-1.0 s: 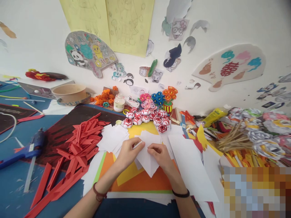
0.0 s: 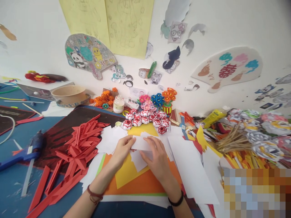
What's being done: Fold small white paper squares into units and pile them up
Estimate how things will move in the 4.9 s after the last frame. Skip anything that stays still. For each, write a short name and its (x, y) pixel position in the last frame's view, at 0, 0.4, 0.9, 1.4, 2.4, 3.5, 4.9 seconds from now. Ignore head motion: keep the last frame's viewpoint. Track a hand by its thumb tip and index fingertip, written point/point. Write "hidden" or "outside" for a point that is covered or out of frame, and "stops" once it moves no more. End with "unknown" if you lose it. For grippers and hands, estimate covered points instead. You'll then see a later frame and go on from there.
small white paper square: (141, 144) (143, 144) (144, 143) (144, 143) (143, 164) (142, 168) (144, 156)
left hand: (138, 138)/(137, 144) (137, 137)/(139, 138) (145, 146)/(145, 139) (145, 145)/(143, 148) (145, 146)/(143, 148) (144, 146)/(145, 149) (139, 140)/(137, 143)
right hand: (143, 150)/(144, 138) (144, 150)/(145, 139) (147, 148)/(148, 137) (146, 149)/(148, 137) (149, 151)/(147, 152) (148, 149)/(147, 152) (155, 145)/(153, 142)

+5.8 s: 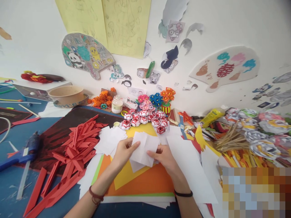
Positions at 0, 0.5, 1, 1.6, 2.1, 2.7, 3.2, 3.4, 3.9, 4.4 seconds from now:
small white paper square: (145, 149) (146, 146) (147, 142) (146, 140) (142, 144) (114, 132) hidden hidden hidden hidden
small white paper square: hidden hidden hidden hidden (141, 164) (141, 164) (142, 156) (142, 146) (143, 147) (147, 143)
left hand: (140, 142)/(139, 147) (142, 143)/(142, 145) (142, 145)/(134, 152) (138, 140)/(132, 149) (137, 140)/(134, 148) (127, 137)/(128, 136) (138, 145)/(136, 146) (134, 139)/(134, 141) (136, 142)/(137, 136) (146, 154)/(150, 139)
right hand: (148, 152)/(147, 151) (152, 146)/(151, 145) (151, 147)/(151, 143) (154, 143)/(150, 146) (145, 147)/(143, 154) (147, 151)/(150, 142) (148, 148)/(150, 140) (151, 144)/(153, 137) (151, 144)/(149, 145) (153, 142)/(148, 148)

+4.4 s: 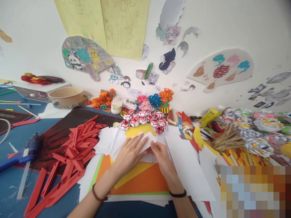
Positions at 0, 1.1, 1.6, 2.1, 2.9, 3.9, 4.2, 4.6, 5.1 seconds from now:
small white paper square: (145, 142) (141, 151) (139, 151) (136, 155) (137, 157) (138, 160) (141, 159) (143, 158) (147, 155)
left hand: (145, 153)/(149, 138) (142, 146)/(140, 146) (141, 145)/(137, 150) (140, 146)/(137, 150) (140, 146)/(138, 148) (137, 143)/(135, 150) (139, 145)/(137, 152) (141, 147)/(138, 154) (143, 150)/(140, 157)
right hand: (151, 142)/(146, 147) (148, 145)/(147, 151) (147, 145)/(146, 154) (146, 145)/(145, 154) (146, 146)/(146, 157) (146, 148)/(148, 160) (148, 147)/(150, 158) (151, 145)/(151, 155) (154, 143)/(156, 154)

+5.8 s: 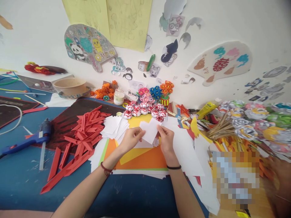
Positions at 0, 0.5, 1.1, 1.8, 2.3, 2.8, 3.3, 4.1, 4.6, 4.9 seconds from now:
small white paper square: (151, 131) (151, 131) (143, 143) (145, 144) (158, 132) (143, 137) (143, 139) (147, 126) stops
left hand: (145, 131)/(141, 139) (144, 130)/(140, 139) (145, 133)/(144, 139) (144, 137)/(142, 142) (140, 133)/(141, 137) (138, 126)/(136, 131) (138, 126)/(135, 132) (138, 125)/(139, 126) (149, 137)/(146, 121) (145, 130)/(148, 131)
right hand: (159, 126)/(158, 135) (158, 126)/(157, 134) (148, 131)/(147, 132) (150, 132)/(150, 134) (166, 125)/(167, 127) (150, 133)/(149, 135) (148, 136)/(147, 138) (151, 128)/(148, 133) (153, 128)/(150, 134) (152, 128)/(153, 127)

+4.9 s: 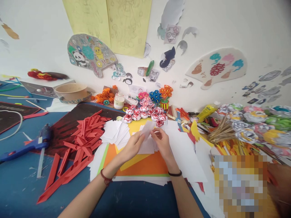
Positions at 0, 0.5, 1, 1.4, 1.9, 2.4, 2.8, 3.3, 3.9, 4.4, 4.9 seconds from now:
small white paper square: (146, 131) (147, 134) (146, 136) (147, 131) (145, 147) (156, 137) (147, 149) (161, 138) (145, 140) (143, 144) (145, 132)
left hand: (145, 135)/(149, 136) (143, 131)/(147, 135) (143, 133)/(144, 127) (143, 134)/(144, 130) (146, 137)/(146, 142) (143, 135)/(144, 141) (146, 138)/(144, 144) (144, 141)/(143, 148) (139, 130)/(138, 135) (137, 129)/(137, 134) (138, 128)/(138, 131)
right hand: (152, 132)/(153, 131) (153, 133)/(150, 128) (150, 136)/(146, 132) (149, 135)/(150, 129) (149, 136)/(148, 136) (163, 130)/(162, 131) (149, 136)/(148, 139) (167, 128)/(166, 131) (151, 137)/(152, 140) (148, 142)/(148, 146) (146, 140)/(146, 128)

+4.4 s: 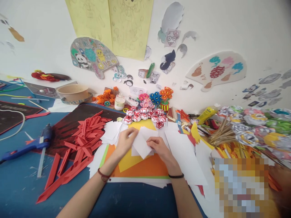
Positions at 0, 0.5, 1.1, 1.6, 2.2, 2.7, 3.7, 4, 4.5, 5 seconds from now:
small white paper square: (142, 145) (144, 134) (150, 133) (150, 134) (147, 138) (144, 142) (145, 149) (142, 153) (142, 158) (144, 155)
left hand: (136, 131)/(137, 135) (137, 129)/(138, 132) (145, 136)/(146, 134) (147, 139)/(147, 137) (142, 135)/(141, 135) (141, 135)/(142, 134) (145, 137)/(146, 138) (145, 138)/(145, 141) (146, 140)/(147, 143) (145, 137)/(145, 139)
right hand: (148, 144)/(147, 147) (145, 142)/(146, 130) (149, 137)/(147, 130) (150, 138)/(146, 132) (150, 139)/(148, 134) (147, 140)/(147, 141) (149, 141)/(146, 137) (148, 141)/(145, 142) (148, 142)/(146, 145) (149, 139)/(147, 141)

